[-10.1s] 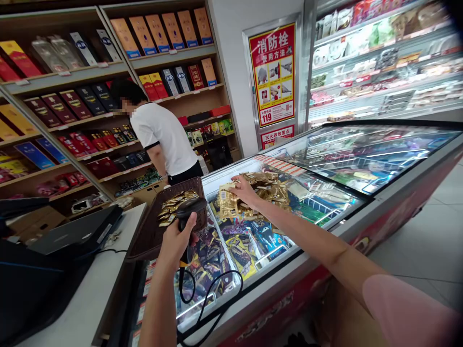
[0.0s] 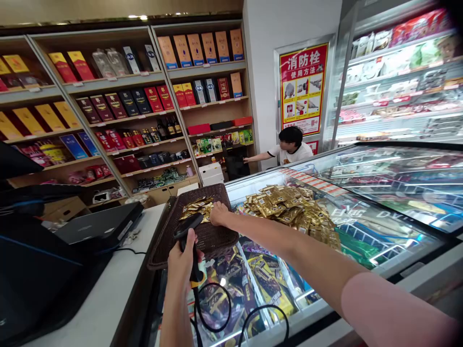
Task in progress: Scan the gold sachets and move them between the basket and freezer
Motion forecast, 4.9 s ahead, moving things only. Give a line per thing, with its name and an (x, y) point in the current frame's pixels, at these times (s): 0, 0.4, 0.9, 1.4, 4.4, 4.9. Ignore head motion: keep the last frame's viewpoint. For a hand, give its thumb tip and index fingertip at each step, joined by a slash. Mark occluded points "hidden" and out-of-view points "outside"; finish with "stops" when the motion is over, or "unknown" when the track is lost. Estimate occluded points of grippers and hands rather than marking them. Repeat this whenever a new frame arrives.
black and yellow barcode scanner: (186, 232) (182, 235) (203, 228) (258, 216) hidden hidden
gold sachet: (207, 213) (205, 219) (224, 207) (278, 200) hidden hidden
left hand: (195, 229)/(198, 240) (188, 231)/(194, 240) (211, 226)/(211, 235) (269, 217)/(263, 231) unknown
right hand: (212, 222)/(212, 216) (214, 231)/(209, 221) (231, 207)/(228, 201) (289, 201)/(285, 195) (193, 226)/(199, 215) (207, 224)/(207, 215)

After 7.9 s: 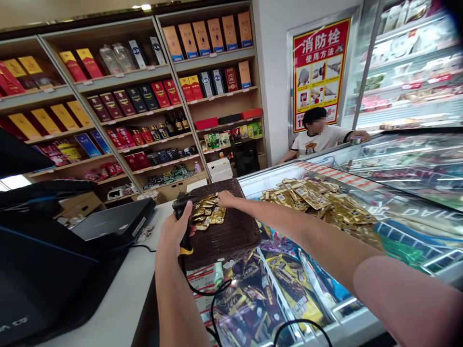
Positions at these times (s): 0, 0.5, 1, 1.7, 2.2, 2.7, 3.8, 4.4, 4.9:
black and yellow barcode scanner: (182, 212) (182, 209) (200, 202) (251, 190) (264, 193) (259, 195) (199, 207) (181, 213) (182, 211)
gold sachet: (214, 200) (210, 200) (243, 181) (281, 187) (288, 185) (313, 172) hidden hidden hidden
left hand: (194, 202)/(192, 217) (192, 200)/(192, 212) (212, 194)/(210, 208) (262, 190)/(254, 206) (278, 196)/(268, 211) (272, 196)/(261, 210) (213, 197)/(207, 213) (195, 204)/(193, 221) (195, 201)/(195, 217)
right hand: (216, 205)/(217, 201) (213, 192)/(214, 193) (245, 173)/(244, 174) (283, 185)/(276, 179) (287, 177)/(284, 176) (315, 165)/(311, 166) unknown

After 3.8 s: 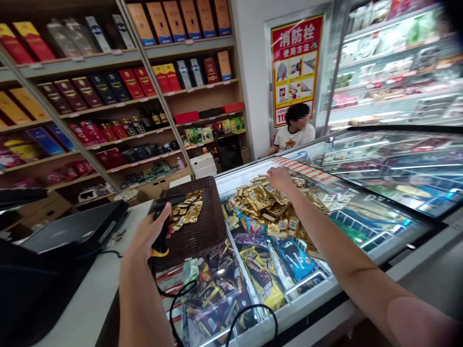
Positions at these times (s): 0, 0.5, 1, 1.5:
black and yellow barcode scanner: (161, 214) (142, 222) (142, 220) (169, 207)
gold sachet: hidden hidden (189, 204) (218, 194)
left hand: (175, 204)/(172, 218) (155, 212)/(156, 228) (153, 209)/(159, 224) (177, 206)/(178, 219)

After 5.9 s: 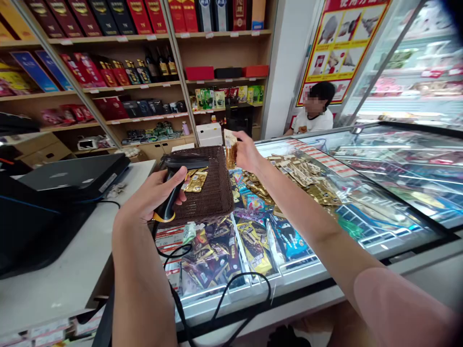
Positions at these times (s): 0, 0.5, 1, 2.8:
black and yellow barcode scanner: (177, 169) (217, 178) (221, 184) (206, 177)
gold sachet: (230, 149) (245, 167) (258, 183) hidden
left hand: (191, 168)/(186, 184) (225, 185)/(215, 195) (230, 192)/(215, 202) (216, 184)/(205, 193)

